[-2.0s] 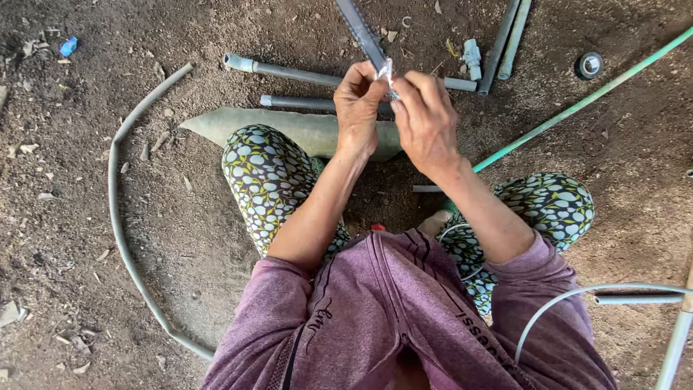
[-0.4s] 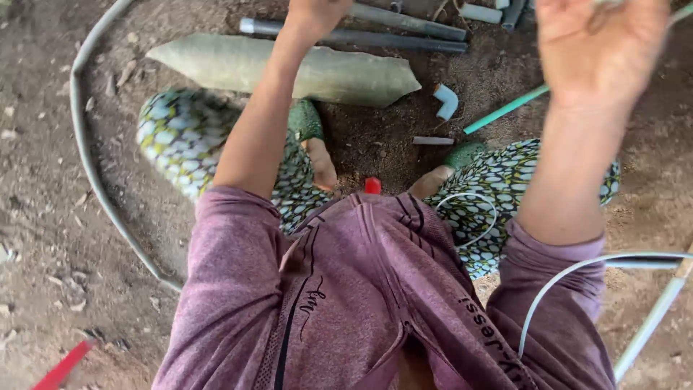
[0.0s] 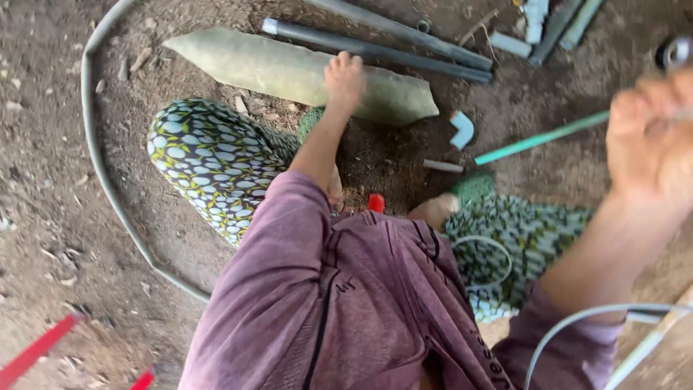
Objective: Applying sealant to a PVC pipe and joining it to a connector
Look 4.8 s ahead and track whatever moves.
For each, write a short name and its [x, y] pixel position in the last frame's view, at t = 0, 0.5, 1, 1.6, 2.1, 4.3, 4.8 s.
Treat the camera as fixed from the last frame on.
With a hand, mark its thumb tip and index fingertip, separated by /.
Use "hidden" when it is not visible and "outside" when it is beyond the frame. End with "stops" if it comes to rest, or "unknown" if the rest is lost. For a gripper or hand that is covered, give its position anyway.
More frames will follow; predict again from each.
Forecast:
hacksaw blade with wrapped handle: [677, 119] [664, 123] [665, 86] outside outside [608, 97] [617, 119]
dark PVC pipe with white threaded end: [377, 51] [360, 39] outside [381, 61] [394, 57] [560, 91] [585, 79]
long grey PVC pipe with pale elbow: [374, 18] [374, 18] [374, 18] [374, 18] [374, 18] outside [193, 53]
left hand: [356, 73]/[352, 67] [365, 35]/[361, 32] outside [414, 66]/[404, 62] [398, 15]/[410, 6] outside [223, 38]/[212, 27]
right hand: outside/[692, 93] outside/[679, 71] outside/[681, 67] outside [464, 22]/[457, 30] [581, 133]/[583, 136] [608, 119]/[613, 126]

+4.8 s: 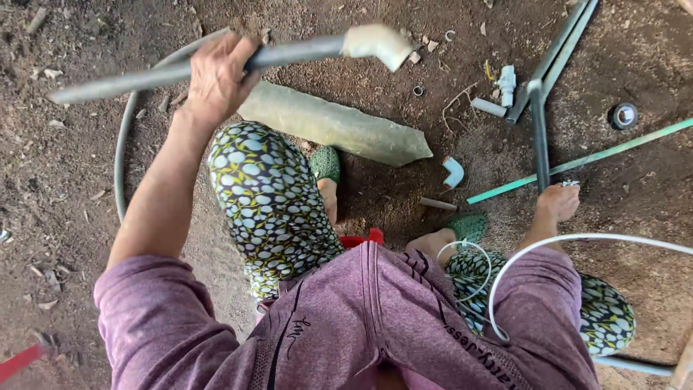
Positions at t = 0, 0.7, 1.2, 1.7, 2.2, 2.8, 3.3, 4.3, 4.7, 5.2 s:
hacksaw blade with wrapped handle: [570, 182] [648, 88] [540, 105] [472, 121] [461, 109] [533, 110] [565, 122] [444, 116] stops
dark PVC pipe with white threaded end: [540, 146] [471, 169] stops
long grey PVC pipe with pale elbow: [233, 62] [245, 108] [271, 129] [269, 139] [272, 129] [279, 97] [318, 85] [349, 114] [349, 112] [354, 125]
long pointed grey-green slab: [327, 124] [327, 124] [327, 124] [328, 115] [325, 112] [389, 120] [383, 107] stops
left hand: [258, 57]/[253, 46] [273, 122]/[275, 101] [308, 111]/[299, 107] [302, 123]/[288, 116] [307, 117]/[292, 111] [330, 88]/[308, 78] [389, 92]/[382, 77] [404, 117]/[405, 105] [405, 116]/[413, 105] [413, 116]/[420, 103]
right hand: [562, 181]/[567, 188] [623, 93]/[622, 72] [516, 108]/[505, 107] [454, 150]/[444, 154] [443, 146]/[436, 147] [512, 134]/[503, 137] [539, 122]/[531, 114] [440, 149]/[447, 146] stops

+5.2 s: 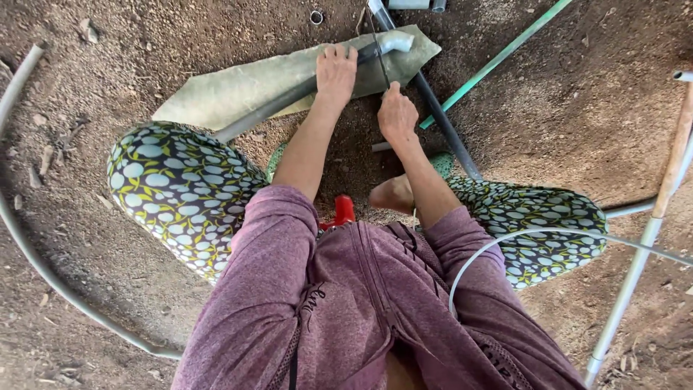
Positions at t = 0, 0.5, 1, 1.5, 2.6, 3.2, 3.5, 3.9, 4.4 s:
left hand: [344, 68]/[346, 48] [351, 65]/[351, 54] [359, 61]/[358, 48] [358, 60]/[358, 48] [358, 61]/[358, 50] [355, 59]/[355, 46] [358, 59]/[357, 49] [358, 62]/[358, 49] [357, 70]/[359, 52]
right hand: [391, 96]/[394, 95] [394, 96]/[396, 94] [393, 97]/[396, 95] [395, 96]/[396, 95] [394, 88]/[396, 86] [394, 91]/[395, 87] [392, 93]/[395, 88] [395, 92]/[397, 89] [394, 88]/[396, 81]

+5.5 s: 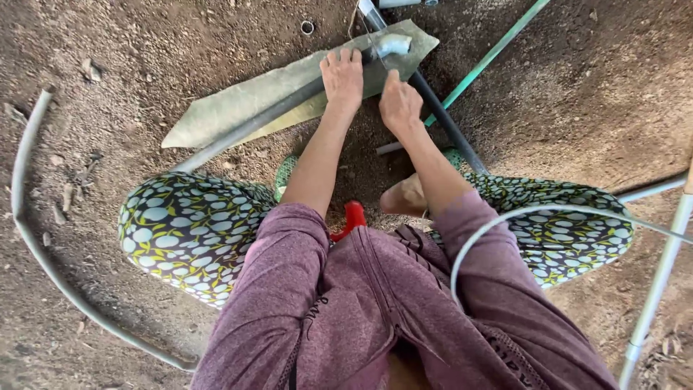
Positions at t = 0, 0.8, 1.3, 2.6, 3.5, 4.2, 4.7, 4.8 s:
hacksaw blade with wrapped handle: [376, 48] [374, 40] [373, 47] [382, 61] [377, 54] [378, 56] [380, 57] [376, 43]
right hand: [393, 90]/[395, 86] [389, 82]/[392, 80] [393, 90]/[394, 85] [399, 102]/[401, 99] [395, 94]/[396, 87] [395, 95]/[396, 90] [398, 98]/[399, 92] [393, 86]/[395, 80]

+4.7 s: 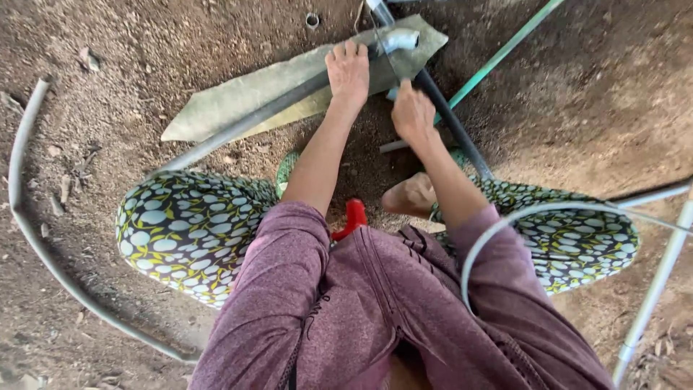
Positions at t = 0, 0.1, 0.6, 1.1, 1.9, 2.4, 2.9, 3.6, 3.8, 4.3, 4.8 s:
hacksaw blade with wrapped handle: [387, 54] [383, 40] [380, 35] [384, 52] [385, 52] [385, 58] [382, 43] [386, 54] [379, 38] [386, 51] [385, 59]
right hand: [403, 98]/[405, 91] [399, 84]/[401, 79] [400, 78]/[400, 75] [400, 95]/[401, 91] [399, 95]/[401, 91] [401, 97]/[403, 93] [401, 87]/[403, 82] [402, 95]/[404, 92] [398, 81]/[399, 76] [404, 94]/[405, 89] [400, 96]/[402, 95]

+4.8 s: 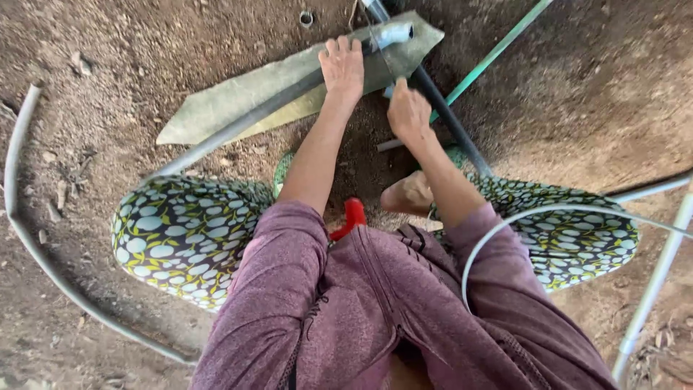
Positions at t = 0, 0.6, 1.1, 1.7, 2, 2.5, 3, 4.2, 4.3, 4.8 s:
hacksaw blade with wrapped handle: [383, 54] [432, 38] [481, 50] [485, 59] [423, 41] [384, 37] stops
long grey PVC pipe with pale elbow: [275, 104] [279, 83] [274, 58] [273, 76] [297, 96] [282, 95] stops
left hand: [353, 60]/[352, 49] [352, 52]/[353, 41] [354, 55]/[363, 39] [356, 54]/[369, 38] [357, 64]/[360, 44] [358, 62]/[360, 45] stops
right hand: [399, 92]/[401, 91] [432, 88]/[433, 89] [472, 66]/[460, 77] [479, 81]/[480, 84] [436, 86]/[439, 95] [397, 76]/[401, 78] stops

